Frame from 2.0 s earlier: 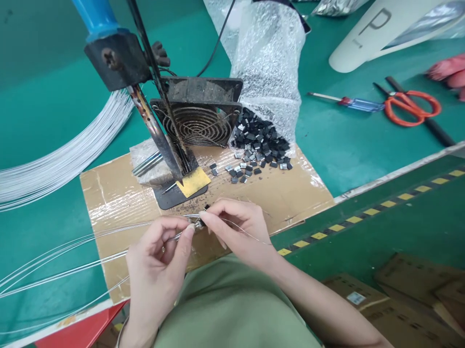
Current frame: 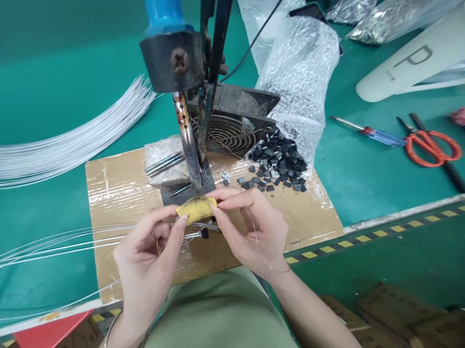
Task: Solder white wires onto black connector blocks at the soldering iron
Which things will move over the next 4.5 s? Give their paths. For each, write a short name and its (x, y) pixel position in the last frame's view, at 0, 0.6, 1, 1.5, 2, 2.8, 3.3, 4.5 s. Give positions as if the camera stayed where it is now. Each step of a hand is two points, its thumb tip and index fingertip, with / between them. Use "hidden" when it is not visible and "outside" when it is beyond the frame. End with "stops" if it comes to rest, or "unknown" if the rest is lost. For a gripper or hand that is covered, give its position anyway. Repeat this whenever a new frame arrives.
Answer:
yellow sponge: (197, 210) (199, 210) (197, 198) (197, 207) stops
white wire with black connector: (94, 247) (95, 244) (93, 245) (104, 247) (104, 242) (102, 235) (100, 236) (99, 238)
thin solder wire: (254, 226) (256, 231) (252, 226) (246, 207) (246, 230) (245, 223) (245, 225) (245, 229)
left hand: (187, 219)/(179, 210) (185, 220)/(183, 212) (186, 209)/(181, 203) (194, 214)/(191, 218) (193, 208)/(191, 213) (193, 198)/(190, 204) (193, 198)/(190, 203) (195, 201)/(191, 205)
right hand: (215, 213)/(220, 213) (218, 215)/(220, 217) (220, 193)/(221, 191) (242, 208)/(239, 194) (216, 213)/(225, 224) (212, 206)/(222, 215) (212, 206)/(222, 215) (214, 209)/(222, 220)

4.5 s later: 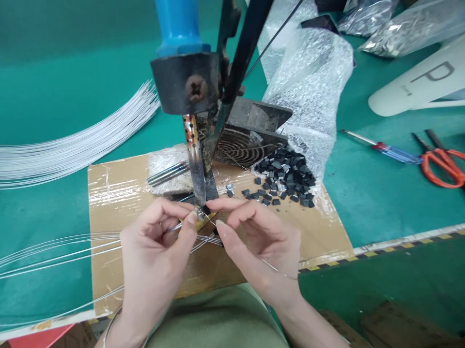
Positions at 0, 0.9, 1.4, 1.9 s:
white wire with black connector: (96, 254) (109, 257) (110, 262) (113, 267)
bunch of white wires with black connectors: (103, 235) (103, 235) (103, 235) (117, 244)
thin solder wire: (251, 251) (251, 265) (257, 274) (261, 270)
left hand: (198, 215)/(194, 220) (200, 243)/(199, 249) (200, 256)/(202, 259) (189, 260)/(187, 237)
right hand: (218, 225)/(227, 239) (216, 237)/(220, 253) (218, 247)/(223, 265) (224, 242)/(227, 258)

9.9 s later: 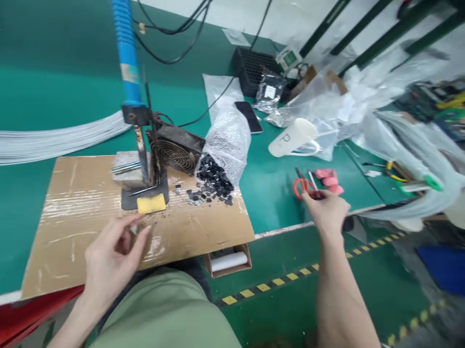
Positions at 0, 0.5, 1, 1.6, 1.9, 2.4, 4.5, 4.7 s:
orange-handled scissors: (302, 186) (158, 245) (82, 231) (89, 223) (88, 224) (106, 220) (107, 214) (109, 217)
screwdriver with red and blue handle: (318, 192) (183, 251) (198, 204) (169, 206) (164, 201) (185, 239) (193, 184) (193, 183)
left hand: (147, 229)/(142, 215) (167, 245)/(165, 236) (97, 232)/(96, 217) (99, 227)/(102, 215) (99, 228)/(102, 216) (116, 223)/(117, 217) (120, 212)/(114, 220) (120, 215)/(113, 223)
right hand: (300, 189)/(309, 196) (172, 257)/(168, 248) (193, 205)/(192, 209) (169, 191)/(162, 193) (165, 188)/(163, 195) (180, 229)/(173, 230) (180, 186)/(201, 189) (181, 185)/(199, 189)

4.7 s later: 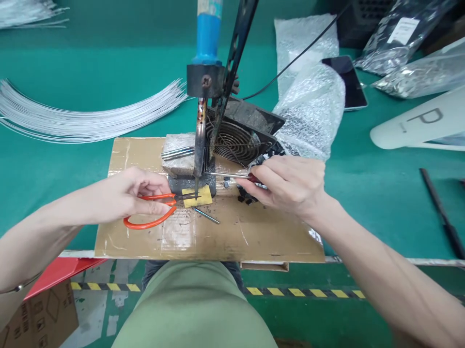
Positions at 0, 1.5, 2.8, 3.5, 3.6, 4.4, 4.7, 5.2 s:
orange-handled scissors: (158, 207) (120, 188) stops
screwdriver with red and blue handle: (252, 177) (298, 188) (217, 253) (245, 224) (244, 225) (238, 219) (237, 219) (237, 216)
silver soldering tip: hidden hidden (184, 235) (220, 214) (220, 213) (216, 212) stops
left hand: (167, 204)/(160, 211) (123, 188)/(123, 185) unknown
right hand: (236, 177)/(258, 184) (283, 182)/(292, 191) (199, 241)/(190, 241) (214, 221)/(220, 225) (215, 220)/(220, 224) (211, 217)/(215, 223) (210, 215)/(214, 222) (208, 214)/(216, 222)

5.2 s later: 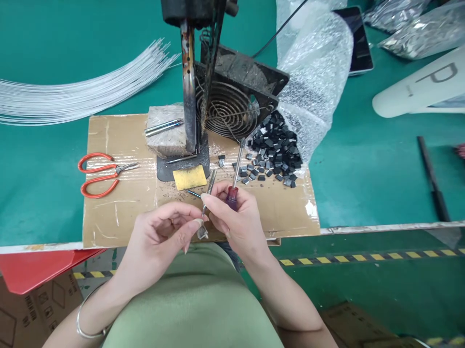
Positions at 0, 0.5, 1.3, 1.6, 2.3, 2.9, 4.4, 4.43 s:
screwdriver with red and blue handle: (232, 194) (235, 194) (234, 193) (232, 192) (220, 186) (217, 176) (255, 151) (255, 151)
silver soldering tip: (209, 190) (209, 188) (207, 186) (205, 184) (191, 176) (191, 169) (190, 158) (189, 158)
left hand: (201, 222)/(202, 220) (203, 220)/(204, 218) (200, 219)/(203, 215) (199, 216)/(200, 212) (188, 204)/(189, 204) (194, 187)/(191, 187) (194, 166)/(190, 166) (195, 166)/(191, 167)
right hand: (200, 195)/(210, 203) (202, 193)/(210, 200) (201, 194)/(206, 197) (199, 192)/(205, 195) (188, 186)/(191, 188) (191, 175)/(191, 175) (236, 155)/(241, 150) (237, 154)/(241, 150)

